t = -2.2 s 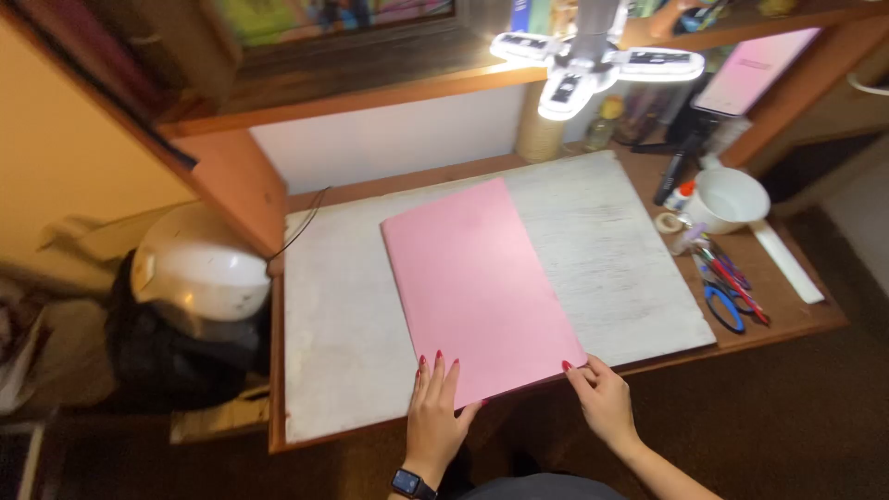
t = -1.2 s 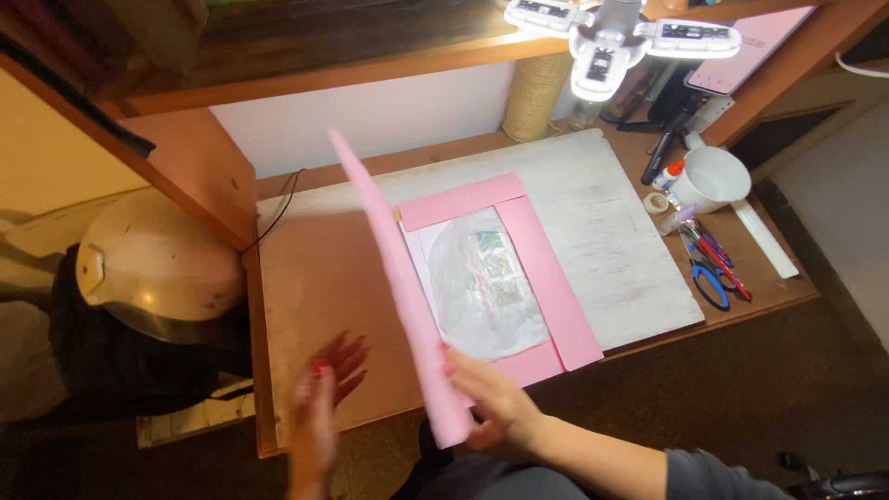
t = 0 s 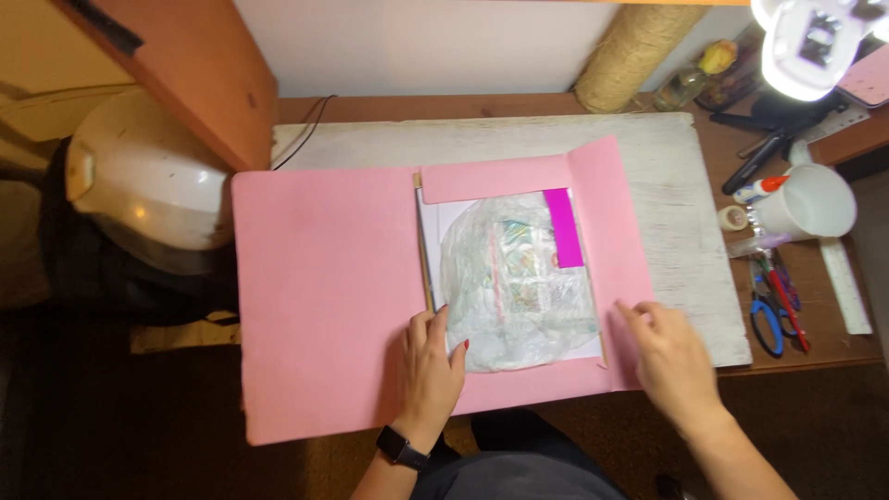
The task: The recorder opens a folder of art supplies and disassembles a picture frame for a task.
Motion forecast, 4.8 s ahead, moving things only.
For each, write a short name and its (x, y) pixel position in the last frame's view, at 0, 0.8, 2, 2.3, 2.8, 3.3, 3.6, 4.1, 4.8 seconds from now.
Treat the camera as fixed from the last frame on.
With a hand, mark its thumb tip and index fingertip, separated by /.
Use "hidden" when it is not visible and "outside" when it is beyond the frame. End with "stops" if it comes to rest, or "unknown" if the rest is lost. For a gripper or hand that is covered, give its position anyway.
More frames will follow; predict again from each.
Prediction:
pink folder: (431, 285) (383, 298) (383, 298) (383, 298) (383, 298) (456, 264) (457, 260) (471, 239) (471, 210)
plastic bag with compartment box: (517, 285) (455, 267) (418, 286) (376, 309) (376, 300) (386, 252) stops
magenta paper strip: (563, 228) (563, 228) (461, 206) (410, 225) (452, 144) stops
bunch of white paper offcuts: (442, 229) (442, 229) (442, 229) (442, 229) (442, 229) (442, 229) (442, 229) (535, 174) (539, 152)
left hand: (464, 344)/(444, 308) (446, 320)/(416, 304) (400, 333)/(371, 313) (340, 363)/(319, 345) (349, 331)/(297, 310) (545, 373)/(510, 318) (548, 384)/(526, 324) (548, 382)/(550, 339) (550, 379)/(538, 378)
right hand: (654, 331)/(629, 291) (514, 296)/(525, 292) (457, 269)/(455, 231) (414, 294)/(417, 263) (551, 237)/(556, 203) (526, 175)/(517, 134) (556, 211)/(544, 166) (579, 202)/(579, 169) (581, 174)/(578, 146)

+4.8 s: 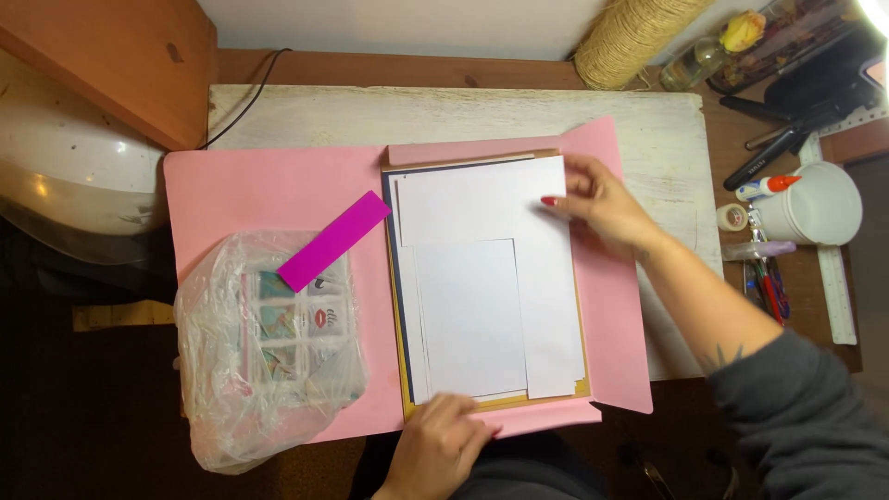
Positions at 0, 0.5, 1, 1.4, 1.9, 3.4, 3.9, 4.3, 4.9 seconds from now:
pink folder: (403, 289) (428, 337) stops
bunch of white paper offcuts: (486, 278) (478, 277) (469, 264) (408, 262) (417, 291) (332, 313) (340, 321) (341, 321) (347, 318)
white sheet with oval cutout: hidden hidden hidden (489, 244) (484, 246) (436, 266) stops
left hand: (497, 443)/(485, 438) (520, 404)/(524, 322) (535, 383)/(516, 310) (455, 313)/(434, 320) (430, 309)/(434, 321) (327, 351)/(345, 344) (335, 351)/(353, 339) (336, 352)/(357, 353) (345, 346)/(364, 359)
right hand: (556, 200)/(556, 161) (558, 338)/(565, 294) (552, 343)/(562, 288) (478, 406)/(460, 366) (527, 333)/(541, 285) (499, 339)/(503, 301) (498, 336)/(500, 288) (490, 334)/(506, 283) (492, 329)/(497, 285)

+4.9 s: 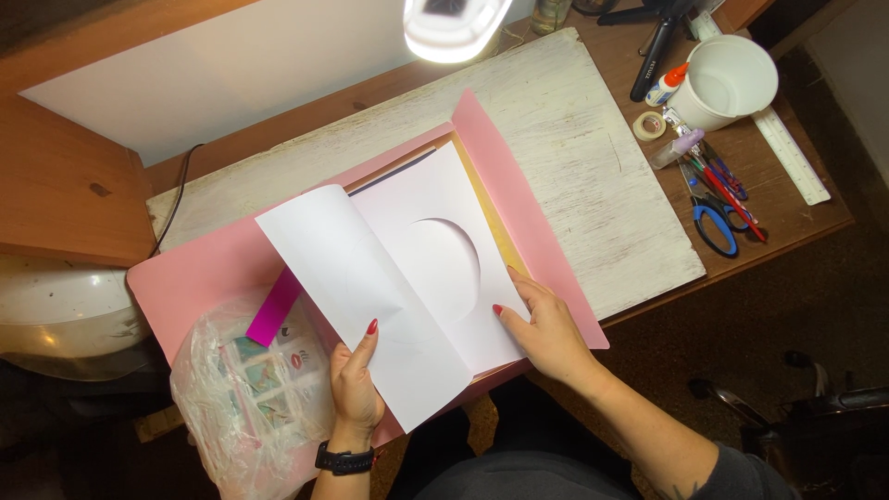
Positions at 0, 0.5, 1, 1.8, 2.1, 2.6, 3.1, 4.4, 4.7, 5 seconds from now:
bunch of white paper offcuts: (365, 299) (368, 297) (373, 292) (337, 272) (328, 277) (345, 269) (372, 262) (412, 242) (425, 257) (427, 279)
white sheet with oval cutout: (444, 257) (446, 257) (452, 257) (358, 279) (369, 293) (377, 292) (404, 285) (432, 273) (432, 274) (430, 284)
plain white paper sheet: hidden hidden hidden (395, 269) (409, 264) (445, 269) (492, 252) (661, 203) (669, 220) (690, 171)
left hand: (371, 325)/(387, 336) (372, 327)/(391, 331) (377, 323)/(394, 332) (367, 326)/(390, 323) (370, 312)/(387, 315) (383, 309)/(389, 299) (408, 296)/(410, 283) (444, 287)/(435, 248) (431, 298)/(427, 257) (432, 310)/(384, 245)
right hand: (498, 308)/(507, 270) (502, 312)/(501, 289) (491, 331)/(494, 299) (411, 419)/(411, 362) (443, 364)/(446, 309) (475, 320)/(473, 301) (559, 276)/(559, 259) (725, 231)/(721, 227) (712, 241)/(722, 218) (557, 319)/(552, 278)

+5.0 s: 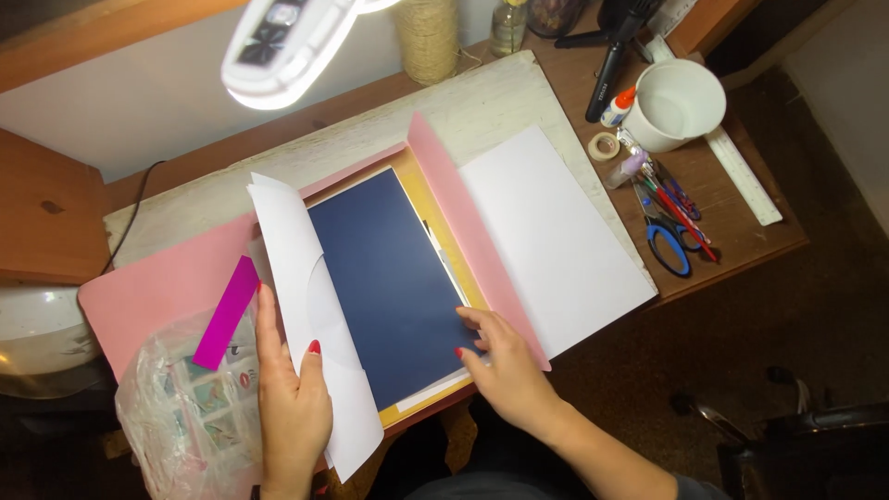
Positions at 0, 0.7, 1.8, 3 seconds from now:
bunch of white paper offcuts: (308, 319) (319, 300) (326, 292) (256, 353)
white sheet with oval cutout: (326, 319) (369, 242) (372, 243) hidden
navy blue sheet: (389, 285) (420, 265) (411, 262) hidden
left hand: (313, 351)/(261, 286) (427, 322)/(385, 282) (425, 315)/(391, 284) (287, 372)/(309, 355)
right hand: (460, 352)/(458, 310) (475, 358)/(473, 321) (456, 338)/(465, 285) (318, 458)/(309, 346)

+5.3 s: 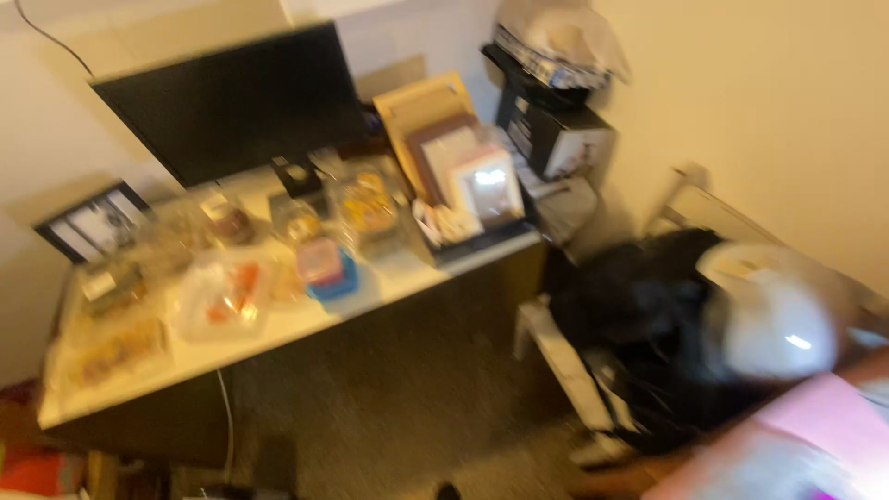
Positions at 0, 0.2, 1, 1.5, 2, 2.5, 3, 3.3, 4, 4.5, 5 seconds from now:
plastic-wrapped brown picture frame: (447, 156) (447, 156) (447, 156) (447, 156) (468, 149) (476, 149) (483, 155) (480, 153) (473, 147) (468, 129) (459, 121)
bunch of small white and pink frames: (486, 187) (486, 187) (502, 174) (501, 156) (501, 160) (502, 161) (504, 161) (507, 163) (508, 169) (509, 169) (514, 177)

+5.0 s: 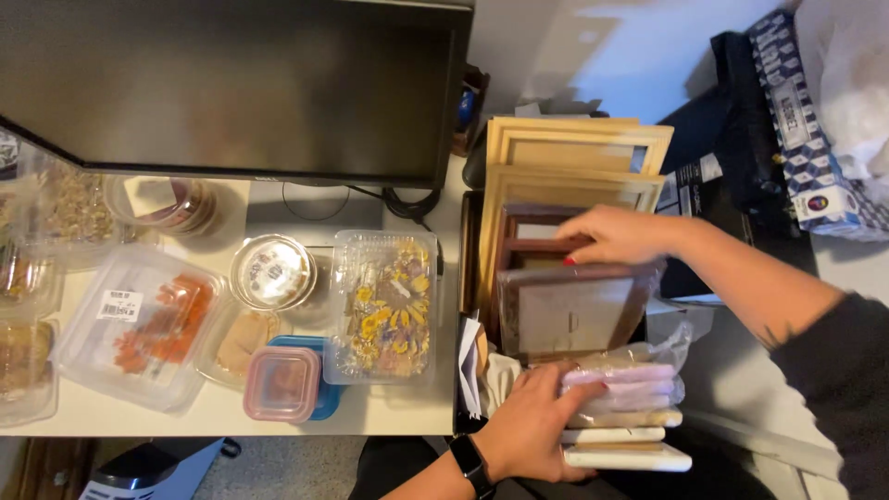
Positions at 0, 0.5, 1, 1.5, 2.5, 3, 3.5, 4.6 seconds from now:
dark brown wooden picture frame: (556, 253) (638, 227) outside outside hidden hidden hidden outside
bunch of small white and pink frames: (622, 414) (621, 411) (588, 399) (657, 359) hidden hidden hidden hidden
left hand: (591, 475)/(597, 383) (582, 470)/(605, 391) (557, 450)/(568, 359) (586, 460)/(605, 480) outside outside outside outside
right hand: (572, 262)/(554, 245) (683, 201)/(668, 173) outside outside unknown

